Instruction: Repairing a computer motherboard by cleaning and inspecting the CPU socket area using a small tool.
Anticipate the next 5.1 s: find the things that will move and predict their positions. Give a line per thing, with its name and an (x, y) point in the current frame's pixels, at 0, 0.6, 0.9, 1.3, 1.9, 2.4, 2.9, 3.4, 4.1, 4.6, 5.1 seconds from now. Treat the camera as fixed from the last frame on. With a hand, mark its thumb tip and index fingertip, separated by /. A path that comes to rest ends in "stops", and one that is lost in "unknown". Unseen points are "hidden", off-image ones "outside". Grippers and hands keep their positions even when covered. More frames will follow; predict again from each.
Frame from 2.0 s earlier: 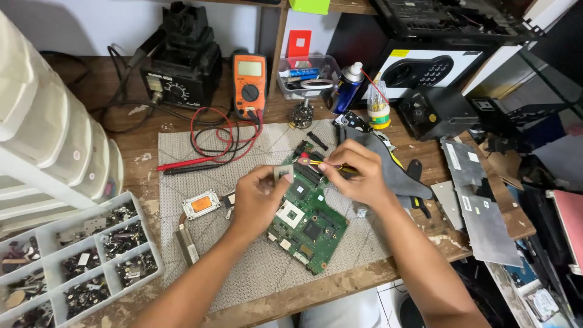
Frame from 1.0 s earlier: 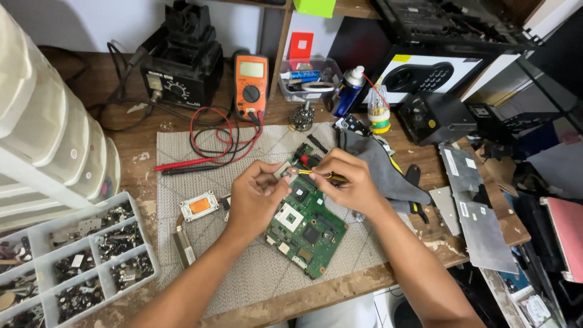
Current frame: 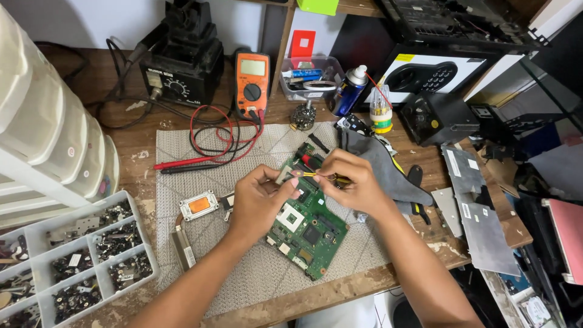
small square CPU chip: (286, 177) (293, 183) (289, 177) (292, 182) (286, 178) (287, 188) (285, 176) (291, 182) (286, 175) (305, 195) (285, 178)
small yellow-handled brush: (324, 177) (326, 173) (325, 182) (326, 177) (326, 180) (316, 184) (321, 179) (319, 179) (331, 180) (323, 182) (335, 182)
left hand: (294, 188)/(286, 181) (300, 192)/(298, 188) (292, 185)/(296, 180) (300, 193)/(304, 186) (288, 185)/(299, 182) (300, 193)/(303, 207) (289, 184)/(295, 182) (294, 189)/(298, 198) (287, 183)/(292, 190) (305, 200)/(308, 208) (286, 183)/(294, 189)
right hand: (314, 176)/(318, 178) (315, 171)/(319, 174) (313, 182)/(320, 184) (311, 174)/(316, 179) (316, 178)/(319, 182) (304, 181)/(303, 182) (312, 174)/(310, 178) (309, 175)/(307, 177) (313, 177)/(319, 180) (308, 176)/(313, 180) (319, 181)/(326, 183)

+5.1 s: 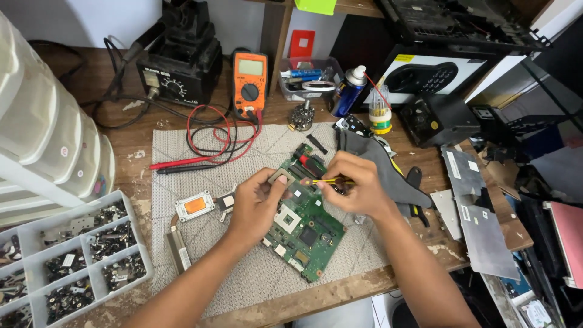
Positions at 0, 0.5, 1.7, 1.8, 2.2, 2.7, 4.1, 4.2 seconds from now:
small square CPU chip: (281, 178) (295, 188) (285, 183) (285, 184) (289, 188) (283, 180) (289, 181) (289, 183)
left hand: (282, 182)/(291, 188) (300, 199)/(303, 200) (294, 190)/(297, 194) (294, 191)/(296, 195) (298, 193)/(306, 191) (290, 190)/(293, 189) (290, 190)/(293, 198) (292, 192)/(295, 200)
right hand: (316, 180)/(323, 182) (308, 176)/(313, 180) (306, 176)/(311, 182) (305, 177)/(309, 183) (309, 175)/(314, 178) (316, 182)/(317, 185) (313, 183)/(314, 185) (312, 183)/(311, 186)

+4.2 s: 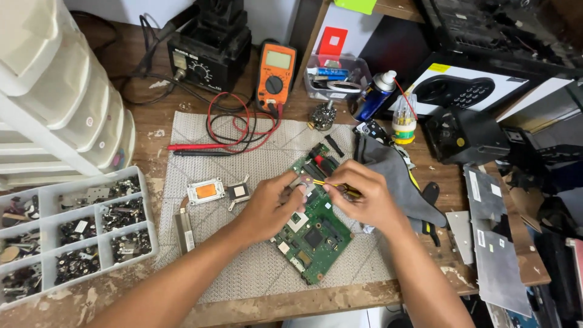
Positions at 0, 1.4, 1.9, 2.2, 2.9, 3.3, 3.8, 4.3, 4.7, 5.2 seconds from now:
small square CPU chip: (302, 182) (301, 183) (305, 182) (300, 178) (300, 178) (305, 178) (305, 180) (304, 184) (309, 186) (310, 191)
small yellow-handled brush: (337, 187) (332, 185) (350, 175) (343, 165) (343, 178) (338, 179) (335, 177) (335, 175) (339, 175) (336, 183)
left hand: (303, 192)/(306, 201) (305, 196)/(309, 200) (305, 189)/(305, 194) (303, 184)/(302, 195) (301, 184)/(299, 178) (306, 184)/(309, 176) (310, 192)/(312, 177) (309, 193)/(312, 180) (314, 205)/(317, 177) (317, 206)/(310, 182)
right hand: (324, 185)/(323, 188) (317, 180)/(317, 183) (340, 178)/(338, 175) (336, 169)/(333, 162) (335, 183)/(346, 184) (331, 182)/(343, 184) (329, 177)/(333, 177) (331, 176)/(334, 178) (332, 174)/(333, 177) (325, 181)/(324, 185)

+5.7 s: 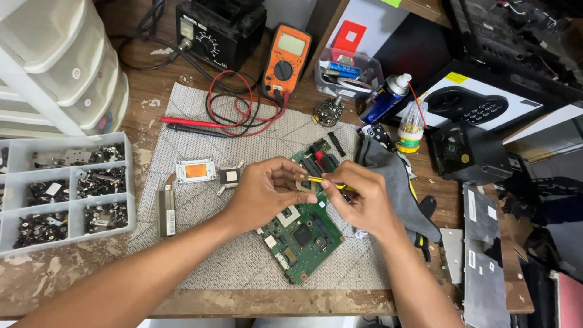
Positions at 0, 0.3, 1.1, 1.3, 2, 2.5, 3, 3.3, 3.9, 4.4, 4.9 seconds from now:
small square CPU chip: (306, 185) (302, 178) (295, 167) (295, 170) (297, 173) (297, 176) (301, 181) (295, 163) (293, 164) (291, 166) (300, 188)
small yellow-handled brush: (333, 183) (331, 188) (340, 179) (337, 183) (334, 186) (328, 188) (334, 187) (340, 177) (335, 173) (334, 174) (321, 182)
left hand: (312, 199)/(305, 175) (312, 195)/(302, 172) (308, 186)/(296, 155) (306, 187)/(295, 163) (307, 190)/(296, 166) (306, 194)/(297, 170) (309, 199)/(303, 174) (306, 182)/(298, 152) (304, 181)/(299, 167) (301, 181)/(299, 174) (305, 203)/(306, 193)
right hand: (322, 181)/(321, 186) (319, 186)/(318, 189) (332, 177)/(329, 180) (326, 179)/(323, 182) (322, 181)/(319, 185) (317, 183)/(313, 187) (324, 185)/(322, 186) (330, 172)/(328, 173) (326, 170)/(327, 171) (326, 169)/(327, 171) (311, 179)/(313, 179)

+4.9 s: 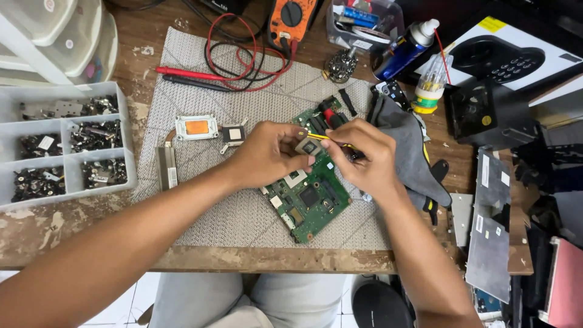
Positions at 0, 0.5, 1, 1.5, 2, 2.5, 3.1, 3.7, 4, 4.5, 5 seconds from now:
small square CPU chip: (309, 147) (300, 124) (299, 117) (319, 140) (317, 142) (319, 146) (319, 148) (322, 142) stops
small yellow-handled brush: (332, 140) (387, 120) (355, 126) (346, 131) (333, 132) (329, 168) stops
grey and yellow cleaning cloth: (408, 150) (408, 150) (408, 150) (408, 150) (408, 150) (408, 150) (420, 138) (396, 146) (387, 146) (378, 152) (377, 153)
left hand: (314, 163)/(315, 153) (305, 128)/(313, 136) (300, 124)/(304, 106) (309, 148)/(315, 155) (303, 142)/(310, 154) (304, 144)/(316, 153) (304, 156)/(319, 156) (319, 155)/(320, 137) (317, 156)/(323, 133) (318, 154)/(323, 138) (318, 156)/(324, 142)
right hand: (322, 137)/(323, 137) (398, 116)/(375, 120) (355, 121)/(346, 119) (341, 124)/(341, 124) (333, 133)/(329, 120) (361, 151)/(369, 131) (386, 124)/(399, 130) (350, 150)/(348, 148) (341, 156)/(336, 151) (332, 152)/(331, 149) (328, 149)/(337, 147)

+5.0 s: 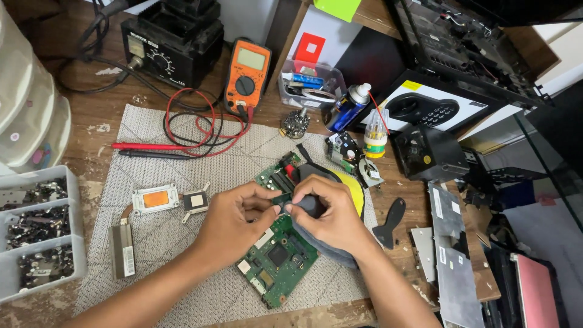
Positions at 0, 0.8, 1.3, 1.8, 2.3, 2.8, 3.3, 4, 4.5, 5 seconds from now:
left hand: (279, 214)/(284, 199) (279, 213)/(284, 199) (282, 214)/(286, 201) (281, 210)/(283, 195) (281, 208)/(282, 194) (284, 213)/(288, 197) (284, 214)/(288, 197) (271, 204)/(270, 190) (280, 211)/(279, 199) (279, 209)/(279, 193)
right hand: (287, 207)/(295, 204) (289, 205)/(296, 203) (293, 202)/(299, 204) (290, 209)/(294, 209) (295, 206)/(303, 206) (290, 206)/(298, 208) (291, 207)/(297, 208) (300, 200)/(304, 200) (287, 206)/(293, 206) (300, 193)/(301, 193)

